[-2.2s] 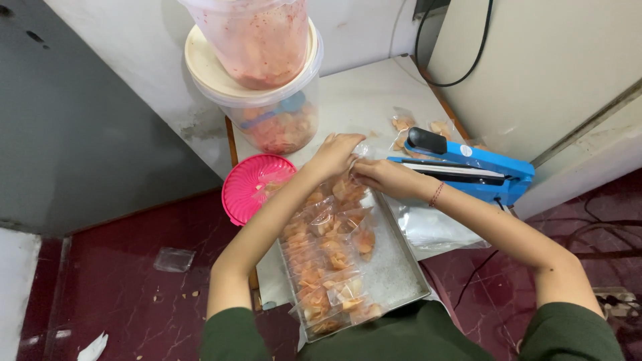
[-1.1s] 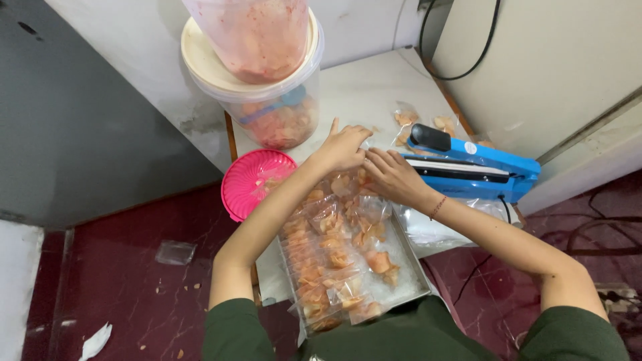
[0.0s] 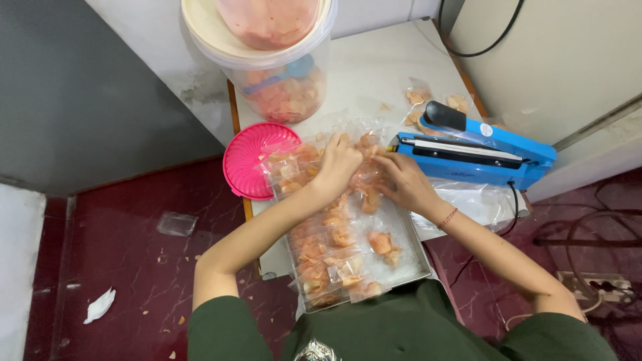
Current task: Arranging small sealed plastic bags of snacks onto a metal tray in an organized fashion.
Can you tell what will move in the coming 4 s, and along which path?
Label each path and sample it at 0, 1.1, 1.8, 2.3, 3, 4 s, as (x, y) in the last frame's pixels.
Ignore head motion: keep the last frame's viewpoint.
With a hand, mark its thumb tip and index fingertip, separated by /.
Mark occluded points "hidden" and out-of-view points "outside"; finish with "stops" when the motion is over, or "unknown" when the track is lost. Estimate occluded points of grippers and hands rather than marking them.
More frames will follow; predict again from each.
small clear snack bag: (382, 245) (382, 245) (382, 245) (391, 204) (375, 189) hidden
left hand: (353, 156)/(353, 162) (368, 160)/(365, 160) (363, 159)/(364, 156) (360, 159)/(363, 160) (360, 169)/(368, 161) (349, 182)/(356, 190)
right hand: (375, 187)/(371, 157) (368, 235)/(375, 203) (384, 195)/(391, 193) (395, 212)/(398, 174) (368, 200)/(376, 187) (442, 52)/(442, 47)

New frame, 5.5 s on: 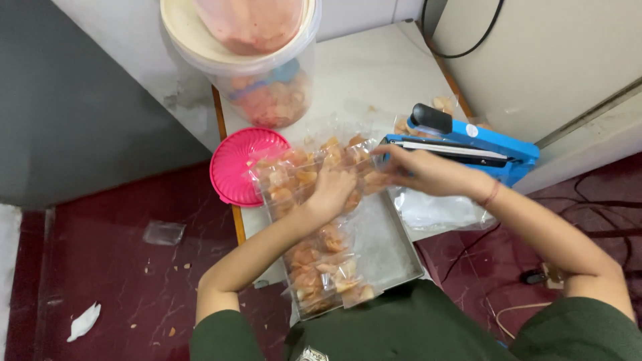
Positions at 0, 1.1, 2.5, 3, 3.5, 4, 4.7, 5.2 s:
small clear snack bag: (402, 125) (402, 125) (402, 125) (416, 105) (412, 106) (353, 80) (354, 206) (352, 189)
small clear snack bag: (443, 104) (443, 104) (443, 104) (446, 93) (445, 94) (457, 63) (377, 212) (374, 195)
left hand: (352, 184)/(357, 175) (346, 187)/(347, 178) (367, 151)/(357, 140) (403, 115)/(412, 105) (403, 113)/(403, 100) (369, 95)/(353, 83) (365, 212)/(364, 207) (369, 197)/(363, 170)
right hand: (386, 183)/(369, 153) (378, 194)/(374, 176) (418, 142)/(417, 136) (448, 102)/(442, 78) (442, 93)/(446, 79) (484, 51)/(494, 53) (385, 216)/(388, 202) (382, 199)/(382, 194)

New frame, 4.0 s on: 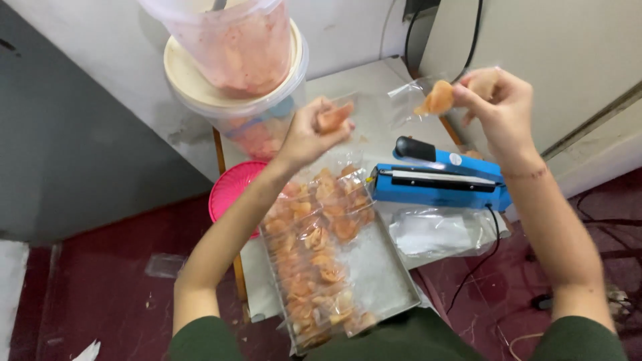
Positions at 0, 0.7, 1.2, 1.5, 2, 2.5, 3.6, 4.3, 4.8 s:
small clear snack bag: (335, 116) (341, 234) (339, 217) (333, 214) (358, 223) (353, 239) (348, 242) hidden hidden
small clear snack bag: (429, 98) (368, 238) (367, 221) (360, 220) (360, 217) (360, 213) (360, 213) hidden hidden
left hand: (351, 129)/(335, 119) (352, 239)/(350, 234) (357, 224)/(350, 198) (347, 224)/(343, 203) (373, 236)/(370, 220) (342, 232)/(341, 216) (353, 224)/(347, 216) (386, 140)/(391, 134) (414, 156)/(418, 154)
right hand: (452, 88)/(462, 89) (375, 242)/(377, 228) (373, 225)/(373, 219) (371, 224)/(374, 218) (365, 238)/(369, 228) (359, 250)/(360, 246) (374, 234)/(375, 232) (456, 152)/(446, 133) (452, 157)/(426, 144)

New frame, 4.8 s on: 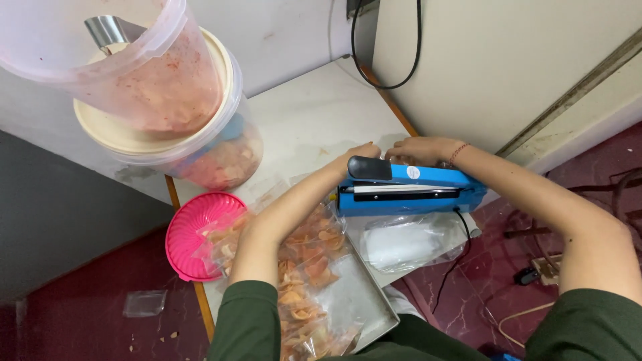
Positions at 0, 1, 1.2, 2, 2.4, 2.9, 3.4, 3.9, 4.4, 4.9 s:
small clear snack bag: (379, 154) (309, 97) (259, 186) (270, 272) (288, 274) (287, 283) (305, 279) (311, 301) hidden hidden
small clear snack bag: (399, 158) (365, 136) (340, 225) (355, 248) (327, 272) (324, 265) hidden hidden hidden hidden
small clear snack bag: (344, 342) (344, 342) (344, 342) (344, 342) (344, 342) (344, 342) (344, 342) (344, 342) outside outside
left hand: (376, 169)/(380, 165) (296, 136)/(287, 117) (269, 217)/(252, 187) (278, 298)/(279, 283) (300, 295)/(294, 282) (303, 308)/(298, 289) (316, 299)/(304, 282) (291, 314)/(285, 282) outside outside/(300, 352)
right hand: (412, 167)/(385, 157) (382, 117)/(383, 96) (346, 208)/(345, 188) (374, 236)/(377, 224) (337, 276)/(322, 270) (330, 265)/(322, 264) (320, 293)/(314, 264) (325, 301)/(327, 290) outside/(350, 347) outside/(334, 355)

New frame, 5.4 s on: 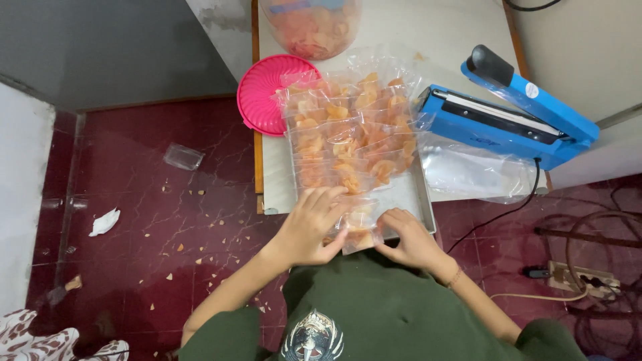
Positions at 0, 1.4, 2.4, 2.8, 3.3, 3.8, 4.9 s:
metal tray: (357, 170) (357, 177) (529, 44) outside outside (446, 10) (441, 5)
small clear snack bag: (359, 235) (360, 253) hidden hidden hidden hidden hidden
left hand: (345, 231)/(351, 209) (287, 227)/(309, 219) (388, 87)/(388, 125) outside outside/(419, 7) (390, 35)/(389, 51) outside
right hand: (372, 241)/(381, 236) (432, 208)/(428, 191) outside outside/(619, 2) (565, 1)/(554, 6) (512, 30)/(503, 37) outside

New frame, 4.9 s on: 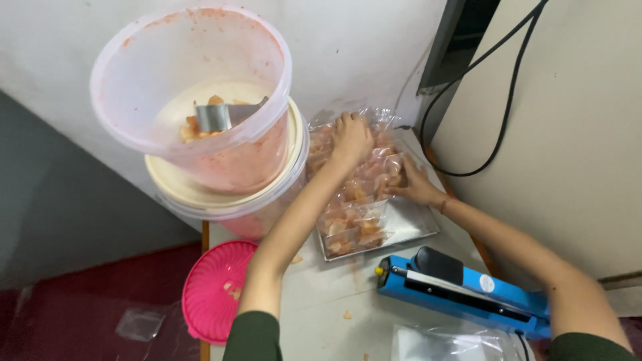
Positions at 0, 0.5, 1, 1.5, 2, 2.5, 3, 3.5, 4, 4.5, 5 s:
small clear snack bag: hidden (413, 151) (413, 151) (413, 151) (413, 151) (413, 151) (408, 143) (404, 126) (420, 166) hidden hidden
left hand: (365, 130)/(356, 120) (359, 116)/(353, 106) (369, 115)/(363, 119) (363, 104)/(355, 103) (387, 148)/(382, 142) (378, 157)/(376, 159) (373, 153)/(371, 154) (391, 164)/(383, 143) (392, 176)/(397, 153) (384, 314)/(369, 336) outside
right hand: (381, 191)/(395, 149) (409, 117)/(410, 116) (394, 113)/(390, 113) (402, 109)/(404, 103) (395, 175)/(392, 149) (389, 187)/(401, 177) (398, 185)/(403, 167) (374, 190)/(390, 149) (388, 188)/(407, 155) (406, 282)/(405, 290) outside

